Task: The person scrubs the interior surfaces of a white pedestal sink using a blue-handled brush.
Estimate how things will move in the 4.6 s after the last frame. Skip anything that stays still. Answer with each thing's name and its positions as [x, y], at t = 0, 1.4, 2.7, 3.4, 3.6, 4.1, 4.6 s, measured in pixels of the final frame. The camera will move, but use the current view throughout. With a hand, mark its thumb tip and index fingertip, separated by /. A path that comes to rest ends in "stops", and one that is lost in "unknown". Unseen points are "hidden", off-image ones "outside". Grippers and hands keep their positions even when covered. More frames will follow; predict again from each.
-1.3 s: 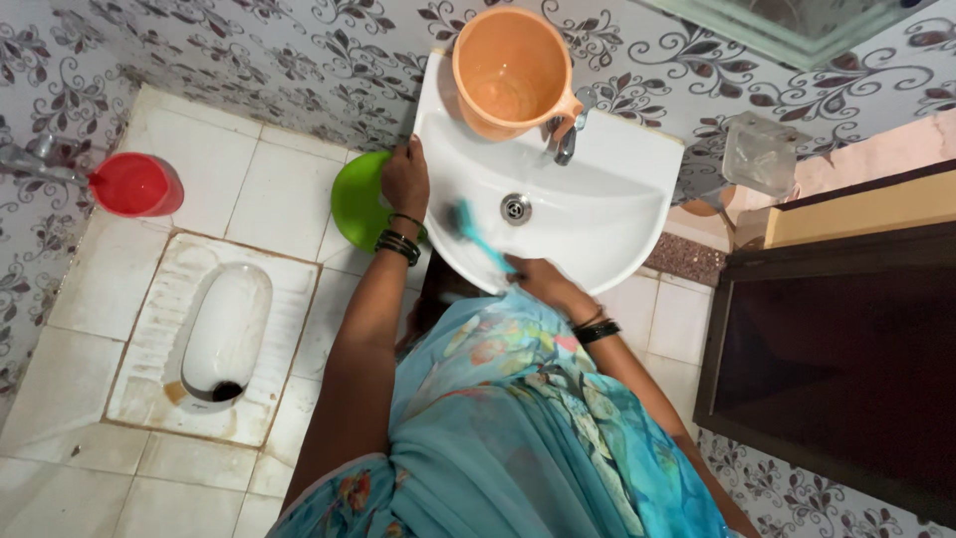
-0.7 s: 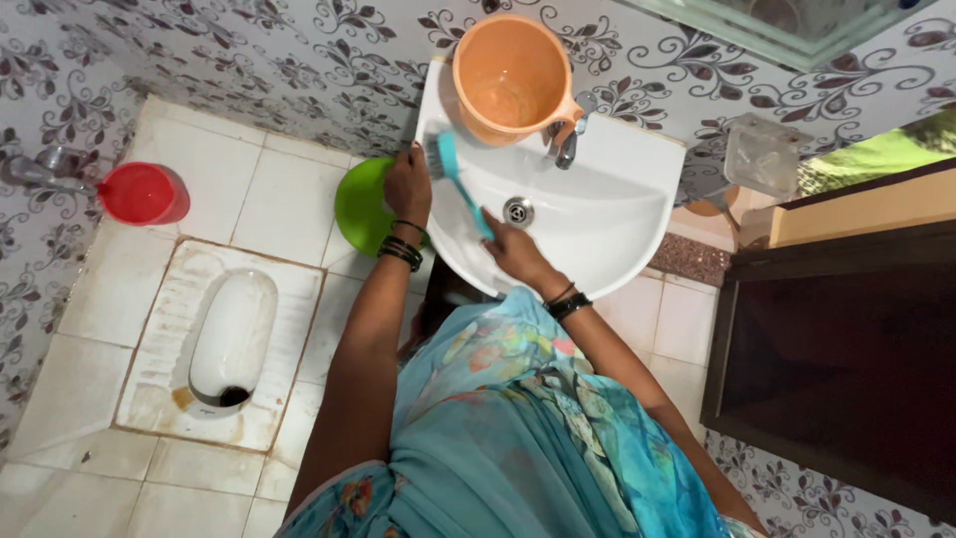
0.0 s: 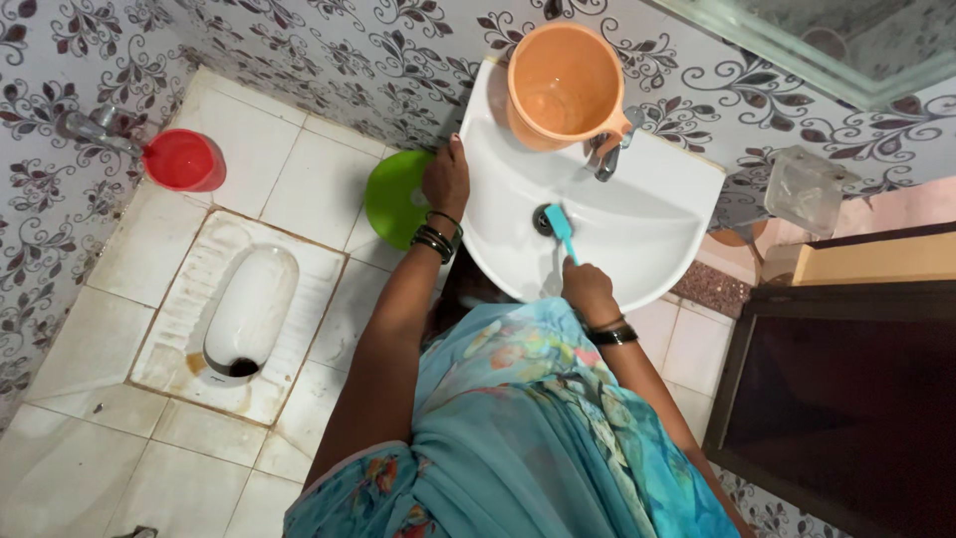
turquoise scrub brush: [566, 239] [597, 232] [526, 263] [618, 267] [531, 275] [566, 289] [582, 289]
right hand: [561, 277]/[559, 253] [580, 278]/[582, 251] [575, 304]/[564, 279] [623, 301]/[620, 288] [587, 318]/[569, 294] [624, 326]/[611, 302] [635, 323]/[623, 298]

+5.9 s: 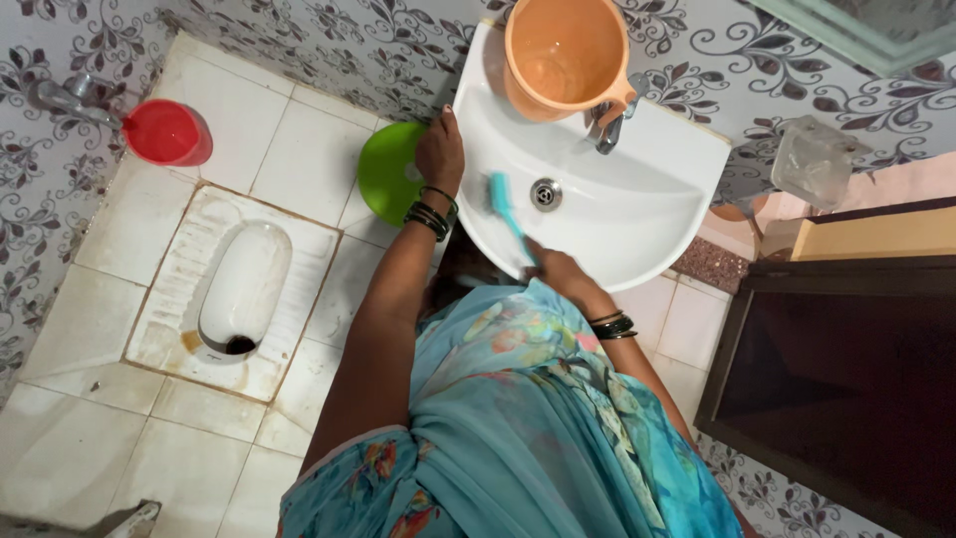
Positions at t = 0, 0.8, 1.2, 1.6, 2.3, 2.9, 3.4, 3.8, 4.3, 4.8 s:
turquoise scrub brush: [511, 221] [581, 218] [537, 210] [485, 152] [518, 214] [483, 212] [495, 212] [557, 206] [633, 200] [644, 190]
right hand: [535, 270]/[535, 234] [556, 263]/[563, 235] [532, 258]/[535, 226] [498, 239]/[508, 194] [511, 264]/[520, 224] [516, 279]/[508, 241] [524, 272]/[518, 233] [573, 247]/[562, 220] [672, 240]/[649, 211] [681, 229]/[669, 200]

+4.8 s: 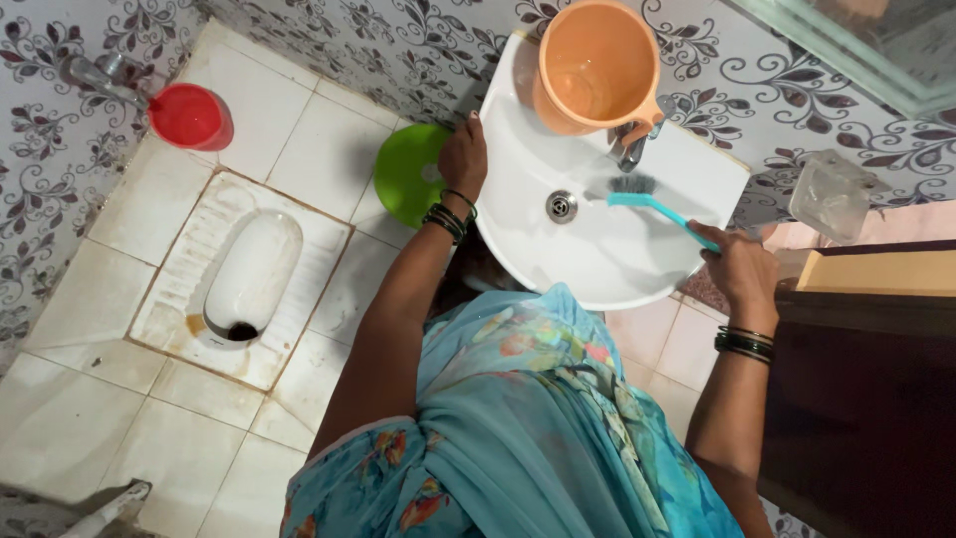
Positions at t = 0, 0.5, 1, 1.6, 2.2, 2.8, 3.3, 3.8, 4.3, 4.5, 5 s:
turquoise scrub brush: [662, 208] [669, 217] [647, 219] [642, 225] [644, 232] [651, 228] [644, 209] [696, 224] [746, 224] [698, 184] [692, 184]
right hand: [697, 249]/[687, 219] [697, 255]/[688, 226] [679, 256]/[670, 227] [674, 264]/[668, 235] [663, 268]/[660, 244] [673, 263]/[662, 243] [672, 255]/[666, 228] [715, 277]/[722, 243] [738, 276]/[748, 255] [699, 243]/[713, 224] [695, 235]/[700, 228]

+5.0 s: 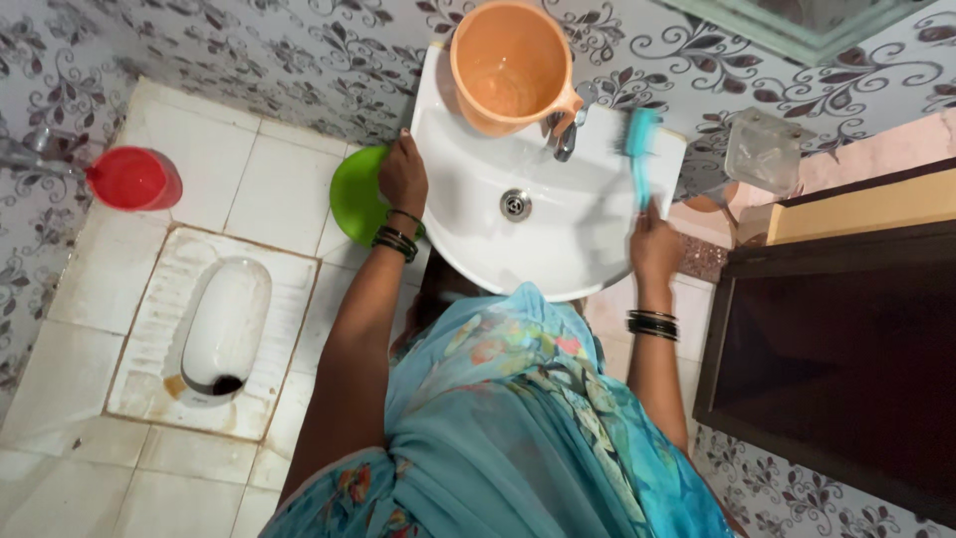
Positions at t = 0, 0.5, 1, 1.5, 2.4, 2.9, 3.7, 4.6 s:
turquoise scrub brush: [638, 161] [657, 181] [668, 249] [605, 292] [464, 183] [469, 183] [555, 231] [565, 234]
left hand: [406, 129]/[412, 151] [407, 131]/[413, 152] [409, 133]/[416, 151] [417, 132]/[422, 148] [416, 128]/[424, 133] stops
right hand: [649, 210]/[654, 203] [648, 235]/[661, 216] [666, 303]/[678, 277] [628, 335]/[627, 310] [500, 231]/[495, 214] [507, 232]/[501, 209] [566, 272]/[565, 253] [583, 262]/[582, 247]

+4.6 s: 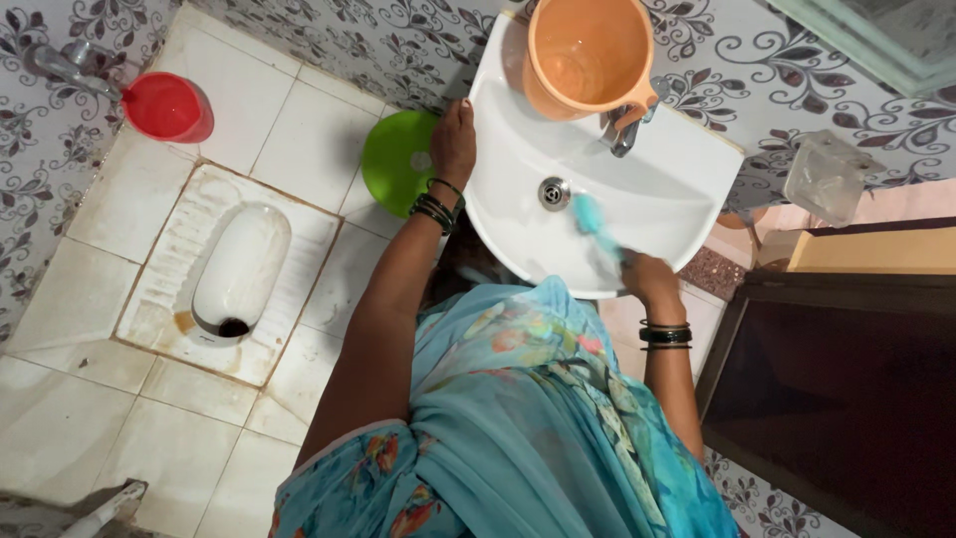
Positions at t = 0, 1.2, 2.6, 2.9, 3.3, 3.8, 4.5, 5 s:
turquoise scrub brush: [599, 232] [533, 216] [603, 224] [517, 212] [671, 82] [575, 63] [648, 55] [630, 54]
right hand: [614, 262]/[614, 247] [554, 271]/[558, 244] [590, 270]/[593, 240] [555, 262]/[545, 229] [705, 165]/[710, 126] [617, 88]/[613, 75] [673, 130]/[679, 98] [654, 139]/[659, 118]

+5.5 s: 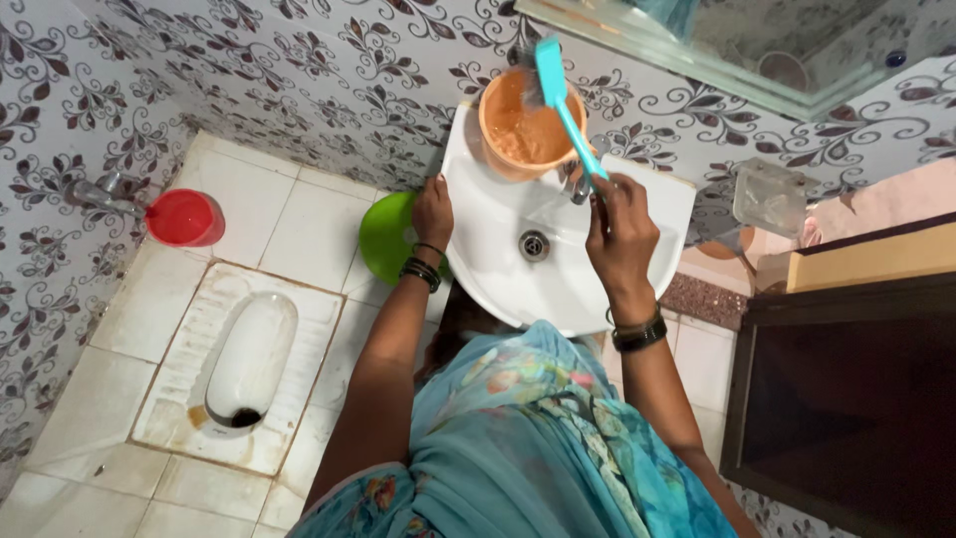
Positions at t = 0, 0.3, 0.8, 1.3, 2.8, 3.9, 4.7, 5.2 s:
turquoise scrub brush: [569, 120] [629, 134] [551, 287] [560, 274] [511, 272] [495, 277] [642, 275] [657, 275]
right hand: [595, 195]/[599, 173] [651, 216]/[658, 195] [581, 314]/[579, 292] [568, 310]/[567, 296] [525, 314]/[526, 293] [542, 327]/[527, 298] [640, 323]/[639, 305] [680, 321]/[681, 317]

